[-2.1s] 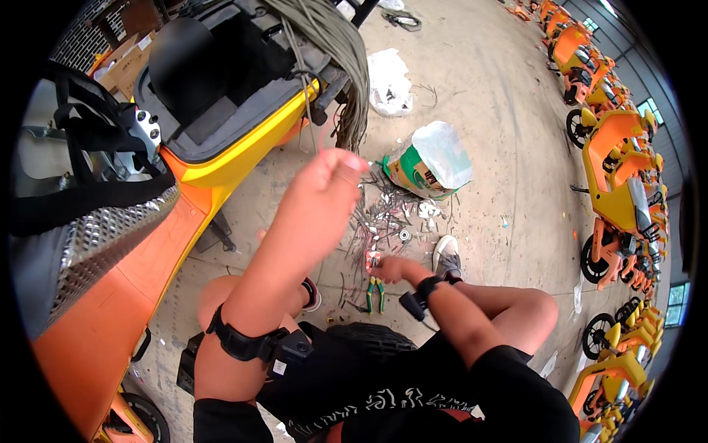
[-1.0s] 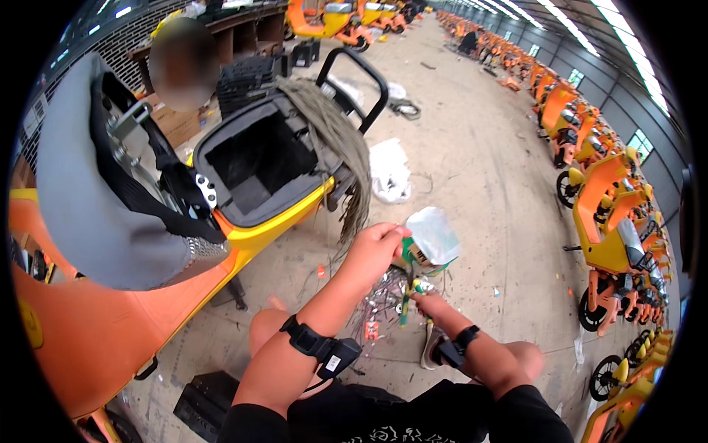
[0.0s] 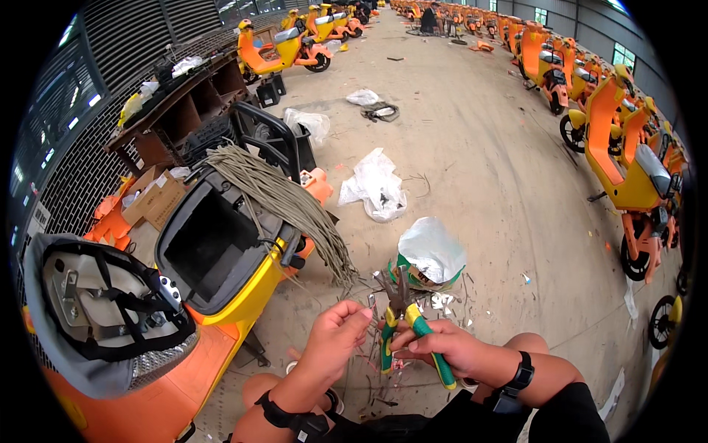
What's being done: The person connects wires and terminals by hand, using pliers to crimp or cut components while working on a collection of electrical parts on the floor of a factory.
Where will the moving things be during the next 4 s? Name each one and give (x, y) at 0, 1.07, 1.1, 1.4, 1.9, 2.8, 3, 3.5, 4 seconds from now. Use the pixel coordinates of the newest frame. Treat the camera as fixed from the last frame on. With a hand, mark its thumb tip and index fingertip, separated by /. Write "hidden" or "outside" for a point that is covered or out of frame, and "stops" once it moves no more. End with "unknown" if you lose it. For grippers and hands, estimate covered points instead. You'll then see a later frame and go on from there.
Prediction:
green and yellow pliers: (405, 317) (417, 334) (417, 335) (418, 341) (418, 346) stops
thin wire piece: (375, 322) (393, 318) (394, 319) (394, 325) (394, 329) (391, 327) (391, 328) (393, 330) (395, 337)
left hand: (368, 310)/(367, 317) (389, 316)/(392, 322) (390, 317)/(393, 323) (393, 327)/(393, 329) (391, 329)/(390, 333) (389, 329)/(388, 334) (389, 329)/(388, 335) (391, 333)/(390, 338) (390, 336)/(392, 340)
right hand: (411, 346)/(392, 345) (418, 371)/(422, 369) (418, 371)/(422, 369) (416, 372)/(418, 365) (416, 376)/(421, 372) (416, 368)/(422, 363) (419, 367)/(423, 362) (424, 366)/(429, 361) (426, 374)/(417, 370)

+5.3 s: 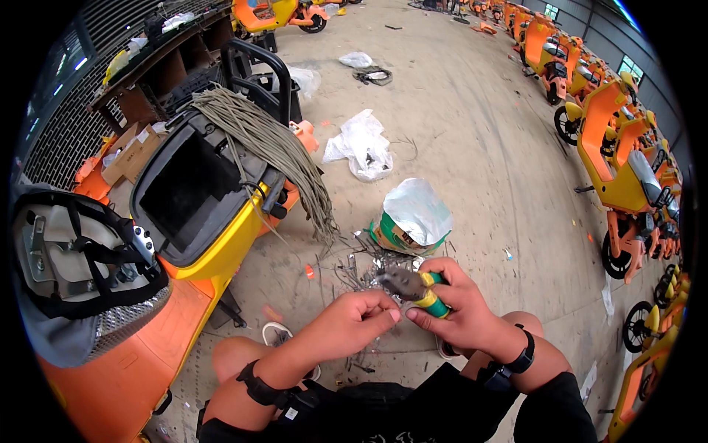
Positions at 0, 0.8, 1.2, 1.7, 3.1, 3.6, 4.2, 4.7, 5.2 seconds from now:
green and yellow pliers: (423, 291) (427, 289) (450, 252) (445, 249) (407, 303) (404, 306) (404, 305) (409, 304) (410, 313)
thin wire piece: (403, 315) (407, 322) (358, 280) (358, 268) (371, 275) (375, 277) (374, 278) (386, 288) (381, 295)
left hand: (398, 317)/(398, 320) (395, 321)/(397, 329) (348, 273)/(358, 281) (348, 269)/(358, 270) (368, 274)/(374, 290) (376, 278)/(383, 291) (372, 275)/(380, 291) (381, 286)/(387, 294) (376, 291)/(381, 305)
right hand: (412, 318)/(415, 299) (425, 317)/(423, 302) (440, 282)/(435, 278) (432, 280)/(426, 272) (405, 329)/(409, 328) (401, 328)/(407, 331) (402, 330)/(408, 332) (407, 326)/(414, 327) (409, 337)/(410, 338)

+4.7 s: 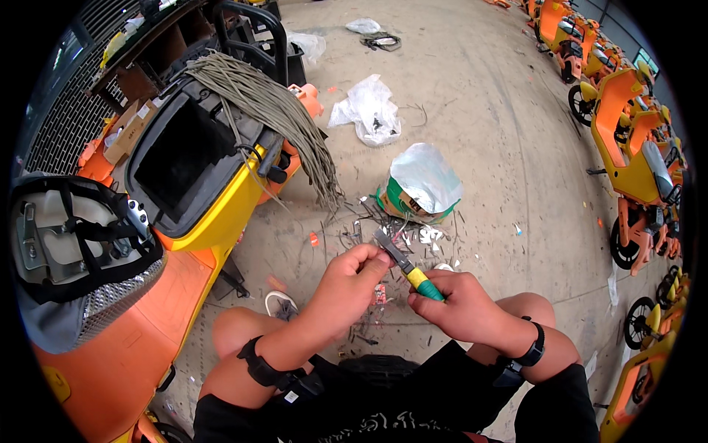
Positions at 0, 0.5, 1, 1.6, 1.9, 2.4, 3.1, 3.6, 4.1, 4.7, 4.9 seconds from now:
green and yellow pliers: (415, 276) (415, 286) (425, 285) (461, 250) (419, 281) (412, 283) (431, 275) (447, 262) (392, 283) (407, 278) (414, 276)
thin wire piece: (389, 258) (384, 265) (386, 257) (404, 277) (407, 300) (413, 306) (415, 307) (370, 297) (377, 298) (398, 304) (399, 306)
left hand: (385, 255)/(391, 264) (378, 261)/(383, 277) (382, 256)/(387, 273) (395, 278)/(397, 285) (408, 297)/(417, 285) (409, 310)/(412, 307) (399, 316)/(396, 324) (364, 298)/(360, 309) (371, 306)/(365, 312) (388, 313)/(381, 314) (387, 315)/(381, 314)
right hand: (411, 300)/(419, 302) (413, 313)/(414, 313) (426, 301)/(423, 323) (437, 287)/(436, 268) (421, 307)/(420, 284) (418, 316)/(425, 297) (437, 307)/(437, 294) (442, 298)/(437, 284) (404, 307)/(405, 291) (415, 313)/(422, 294) (422, 308)/(427, 292)

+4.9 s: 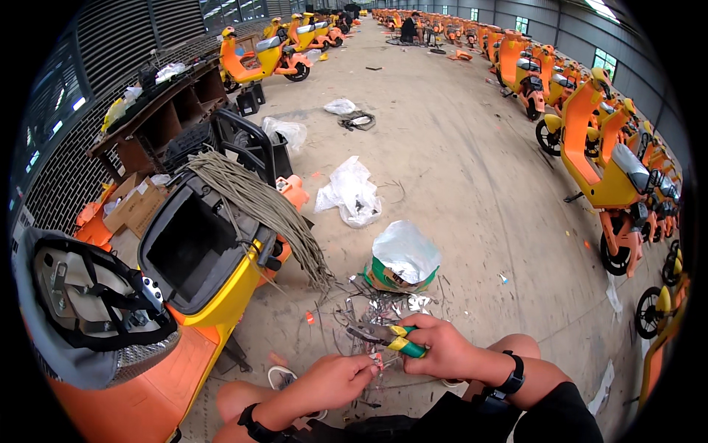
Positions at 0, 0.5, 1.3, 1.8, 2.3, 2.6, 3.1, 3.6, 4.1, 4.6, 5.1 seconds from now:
green and yellow pliers: (396, 339) (437, 313) (409, 308) (409, 317) (404, 328) (402, 329) (395, 334) (392, 339) (392, 341) (394, 344) (399, 347)
thin wire piece: (386, 364) (343, 332) (348, 312) (356, 318) (349, 314) (347, 318) (359, 323) (368, 331) stops
left hand: (376, 372)/(372, 373) (338, 333)/(339, 340) (334, 309)/(343, 312) (335, 304)/(342, 307) (326, 301)/(336, 306) (331, 307)/(343, 312) (349, 317)/(358, 325) (364, 327)/(374, 334) (365, 328)/(373, 335) stops
right hand: (406, 364)/(409, 350) (435, 335)/(434, 328) (404, 331)/(405, 323) (406, 342)/(401, 341) (402, 354)/(397, 351) (401, 356)/(393, 349) (394, 358)/(401, 357) (392, 362)/(396, 357) (393, 364)/(398, 359) (394, 362)/(392, 368) (403, 361)/(393, 371)

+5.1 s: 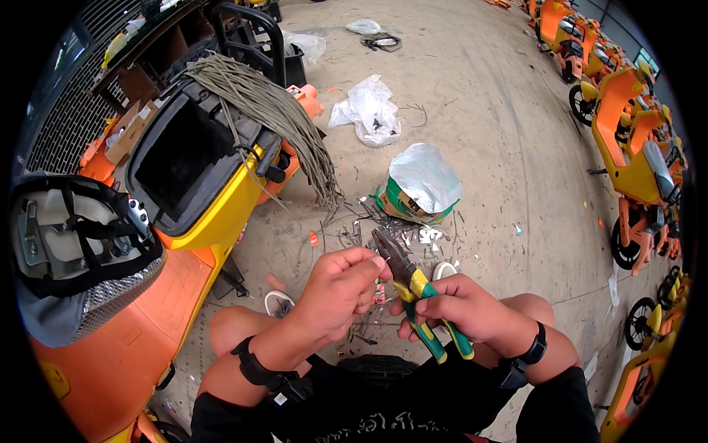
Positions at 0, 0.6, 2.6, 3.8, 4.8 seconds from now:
green and yellow pliers: (415, 288) (444, 244) (428, 280) (452, 240) (430, 233)
thin wire piece: (387, 264) (377, 253) (408, 305) (348, 231) (394, 248)
left hand: (379, 260)/(384, 274) (370, 253)/(379, 267) (391, 311)/(394, 320) (333, 231)/(344, 242) (373, 244)/(386, 248)
right hand: (418, 306)/(404, 316) (446, 277)/(432, 275) (431, 313)/(428, 292) (441, 267)/(441, 261) (417, 269)/(409, 256)

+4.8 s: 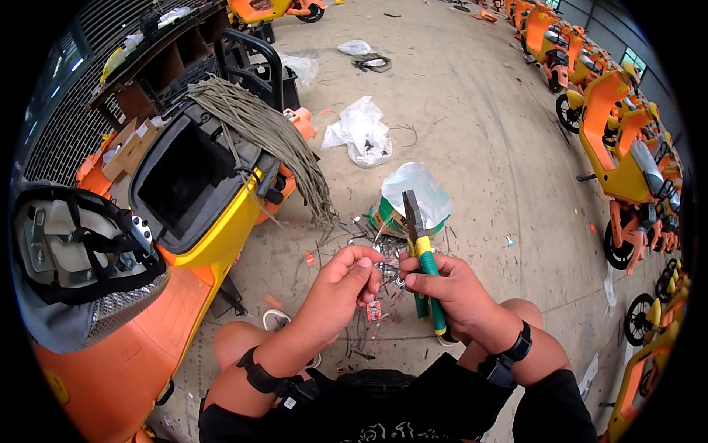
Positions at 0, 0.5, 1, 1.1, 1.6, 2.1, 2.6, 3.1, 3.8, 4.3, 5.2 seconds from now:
green and yellow pliers: (421, 247) (421, 238) (444, 228) (445, 230) (439, 236) (438, 233) (418, 258) (401, 277) (403, 286) (407, 282) (403, 287)
thin wire piece: (388, 261) (398, 272) (401, 266) (400, 268) (400, 267) (392, 255) (351, 239) (356, 243) (373, 268) (375, 267) (381, 276)
left hand: (369, 258)/(380, 262) (393, 278)/(398, 285) (378, 275)/(386, 285) (373, 275)/(381, 284) (365, 287)/(369, 279) (360, 275)/(364, 261) (335, 238)/(346, 239) (350, 248)/(360, 258) (365, 267)/(376, 278) (366, 267)/(377, 275) (374, 272)/(381, 280)
right hand: (410, 280)/(403, 269) (407, 268)/(398, 259) (426, 253)/(419, 250) (429, 253)/(421, 250) (437, 249)/(420, 250) (433, 250)/(418, 251) (412, 287)/(406, 286) (398, 309)/(400, 308) (402, 317)/(404, 308) (401, 307)/(404, 310) (399, 315)/(400, 308)

